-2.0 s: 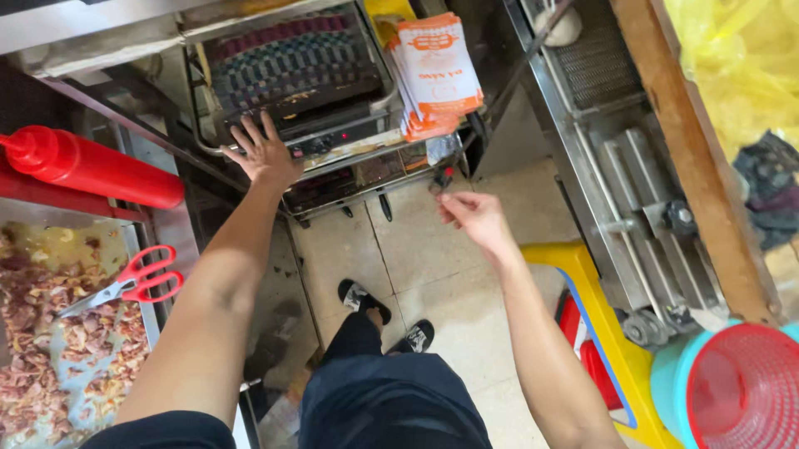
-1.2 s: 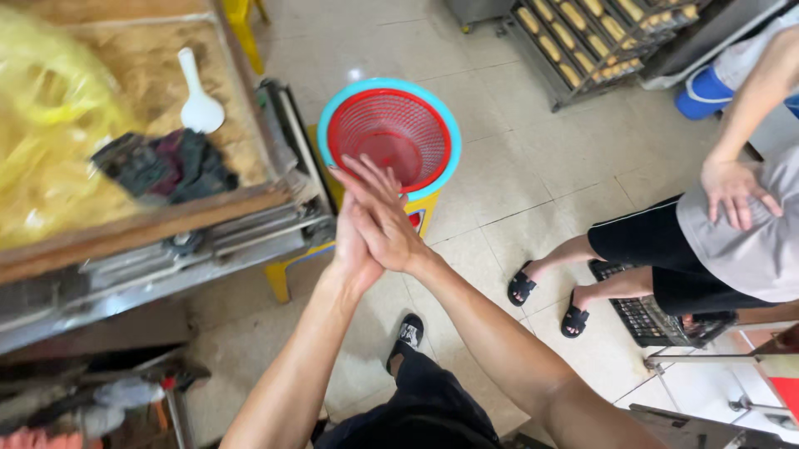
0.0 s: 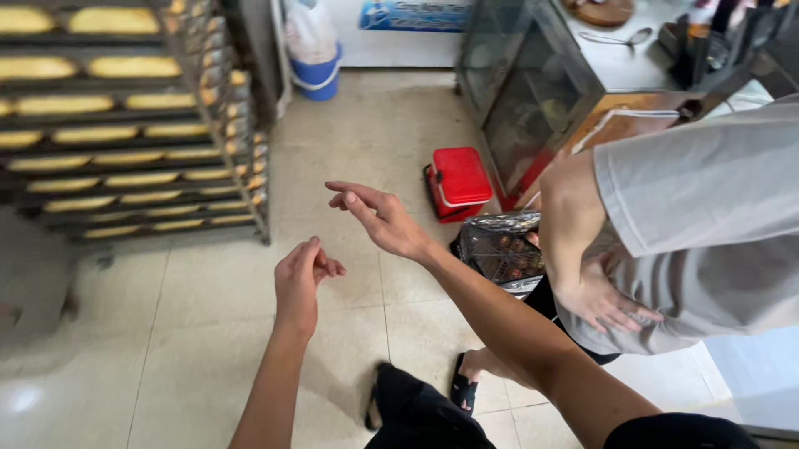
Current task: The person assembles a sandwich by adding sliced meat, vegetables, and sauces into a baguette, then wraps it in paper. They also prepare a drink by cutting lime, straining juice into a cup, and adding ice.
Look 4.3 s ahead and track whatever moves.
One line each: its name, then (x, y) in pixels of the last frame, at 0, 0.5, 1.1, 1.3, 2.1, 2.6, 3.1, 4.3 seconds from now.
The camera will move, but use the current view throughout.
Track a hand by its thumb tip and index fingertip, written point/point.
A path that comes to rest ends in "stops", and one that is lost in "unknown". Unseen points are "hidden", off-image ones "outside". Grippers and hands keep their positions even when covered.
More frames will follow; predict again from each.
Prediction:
left hand: (315, 238)/(326, 259) (345, 41)/(351, 33) outside outside outside outside outside outside
right hand: (352, 196)/(335, 186) (419, 6)/(411, 6) outside outside outside outside outside outside

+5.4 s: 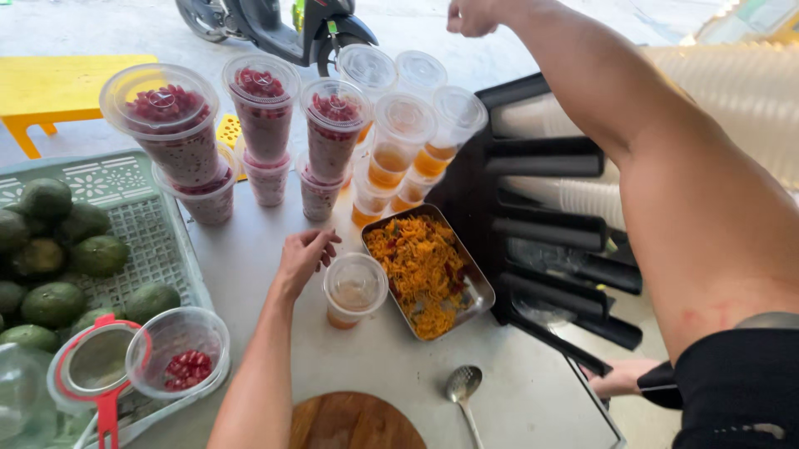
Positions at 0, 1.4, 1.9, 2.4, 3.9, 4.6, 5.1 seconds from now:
plastic cup of orange pulp syrup: hidden hidden hidden (207, 313) outside stops
clear plastic cup lid: hidden hidden hidden (225, 217) (270, 409) stops
small red strainer: (102, 358) (102, 358) (102, 358) (102, 358) (85, 390) (104, 360) (116, 339)
clear cup with pomegranate seeds: (178, 355) (178, 355) (178, 355) (178, 355) (178, 334) (117, 240) (134, 230)
left hand: (331, 234)/(338, 245) (331, 235)/(330, 236) (289, 209)/(293, 202) outside outside (93, 421)/(107, 422) (119, 403)/(130, 393)
right hand: (449, 25)/(454, 20) (458, 113)/(443, 97) unknown

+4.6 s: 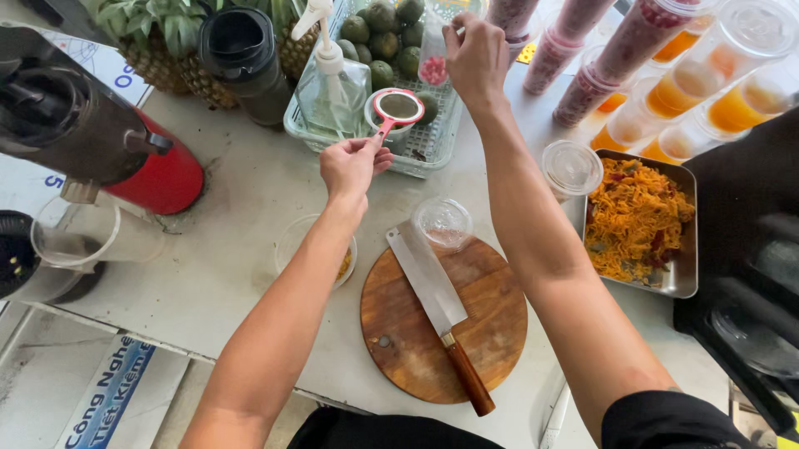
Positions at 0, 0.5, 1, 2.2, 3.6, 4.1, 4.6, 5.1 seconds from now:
small red strainer: (398, 106) (414, 93) (494, 121) (472, 145) (464, 169) stops
cleaver with wooden handle: (436, 302) (436, 302) (436, 302) (436, 302) (436, 302) (436, 302) (434, 285) (433, 289)
small yellow-green lime: hidden hidden hidden hidden (324, 191) (360, 245) (373, 322) (372, 321)
small green lime: hidden hidden hidden hidden (340, 172) (365, 230) (407, 296) (404, 295)
left hand: (377, 133)/(380, 141) (392, 133)/(397, 135) (390, 80)/(395, 71) (379, 124)/(387, 112) (324, 166)/(354, 159) (363, 196)/(385, 196) (393, 295)/(408, 280) (394, 299)/(405, 283)
right hand: (447, 25)/(453, 26) (461, 78)/(456, 92) (490, 150)/(478, 163) (468, 184)/(471, 175) (393, 114)/(393, 112) (386, 165)/(383, 143) (431, 342)/(451, 313) (414, 388)/(434, 350)

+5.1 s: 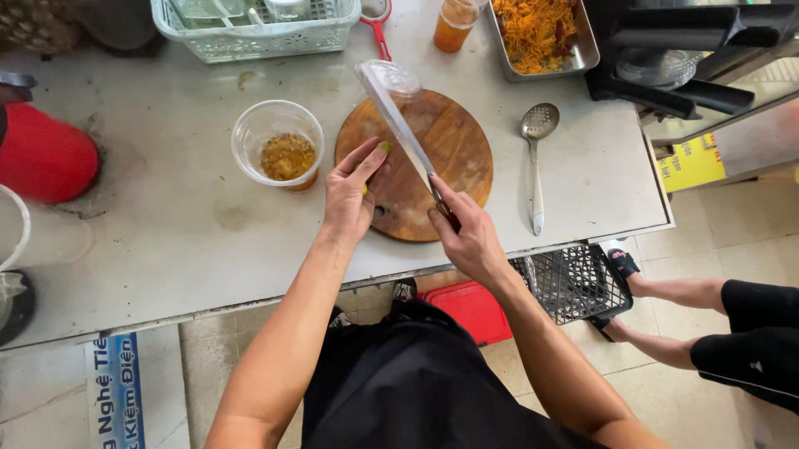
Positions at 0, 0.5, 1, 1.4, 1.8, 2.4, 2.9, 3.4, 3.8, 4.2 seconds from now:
cleaver with wooden handle: (404, 137) (419, 165) (426, 161) (437, 157) (457, 160) (444, 142) (426, 151) (426, 151) (419, 140) (438, 145)
small yellow-green lime: (365, 188) hidden hidden hidden (381, 176) hidden hidden hidden hidden (367, 169)
small green lime: (383, 147) (413, 138) (425, 143) (408, 165) (389, 164) (397, 163) (404, 163) stops
small green lime: hidden hidden hidden hidden hidden (417, 138) (417, 132) (416, 125) (419, 129) (390, 161)
left hand: (376, 155)/(378, 140) (396, 146)/(401, 136) (410, 150)/(415, 139) (427, 160)/(431, 150) (391, 146)/(398, 134) (408, 135)/(411, 122) (402, 138)/(406, 123) (401, 133)/(406, 122) (405, 137)/(409, 125) (398, 165)/(387, 153)
right hand: (432, 215)/(433, 176) (458, 232)/(461, 195) (464, 230)/(467, 195) (470, 224)/(471, 197) (476, 219)/(475, 202) (466, 213)/(469, 185) (459, 224)/(464, 187) (462, 226)/(464, 189) (459, 222)/(463, 185) (462, 203)/(460, 183)

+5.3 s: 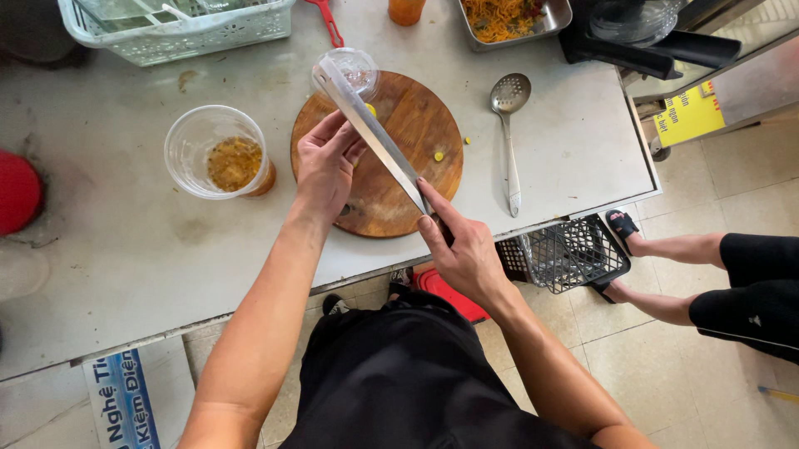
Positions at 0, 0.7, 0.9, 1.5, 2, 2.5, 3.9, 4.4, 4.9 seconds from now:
small red strainer: (325, 12) (325, 12) (325, 12) (325, 12) (325, 12) outside (190, 163) (182, 163) (174, 165)
cleaver with wooden handle: (380, 140) (369, 144) (371, 146) (364, 111) (423, 99) (359, 136) stops
small yellow-green lime: (370, 111) (358, 110) (359, 111) (369, 118) (367, 114) (436, 75) (212, 147) (207, 145) (219, 136)
left hand: (352, 122)/(357, 103) (342, 124)/(343, 102) (344, 123)/(346, 104) (360, 132)/(361, 114) (371, 118)/(366, 101) (376, 36)/(365, 56) (202, 187)/(212, 195) (193, 182)/(203, 193) (194, 179)/(204, 199)
right hand: (422, 218)/(424, 177) (415, 224)/(417, 183) (418, 224)/(418, 183) (412, 197)/(409, 158) (439, 158)/(445, 131) (430, 82)/(437, 56) (206, 164)/(206, 145) (201, 163)/(208, 138) (199, 140)/(236, 138)

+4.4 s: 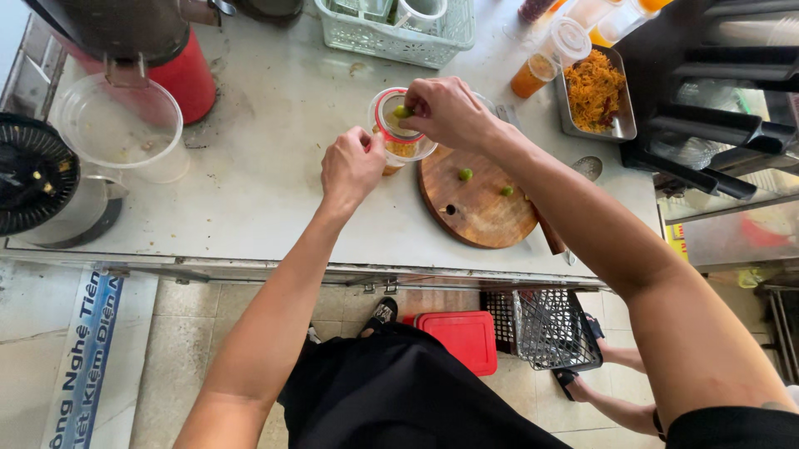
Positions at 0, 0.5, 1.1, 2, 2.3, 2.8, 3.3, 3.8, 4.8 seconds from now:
small red strainer: (399, 115) (397, 113) (407, 95) (405, 117) (407, 116) (406, 115) (408, 111) (415, 115) (405, 116)
small yellow-green lime: (402, 112) (401, 111) (425, 130) hidden hidden hidden hidden hidden hidden
small green lime: (464, 175) (464, 175) (464, 175) (403, 108) (404, 112) (405, 110) hidden hidden hidden
small green lime: (507, 191) (507, 191) hidden hidden hidden hidden hidden (517, 181) (407, 111)
right hand: (404, 121)/(414, 106) (398, 107)/(420, 117) (462, 111)/(457, 133) (400, 115)/(412, 108) (406, 121)/(415, 107) (403, 106)/(418, 118) (421, 123)/(425, 138) (508, 179)/(513, 170) (401, 118)/(413, 112)

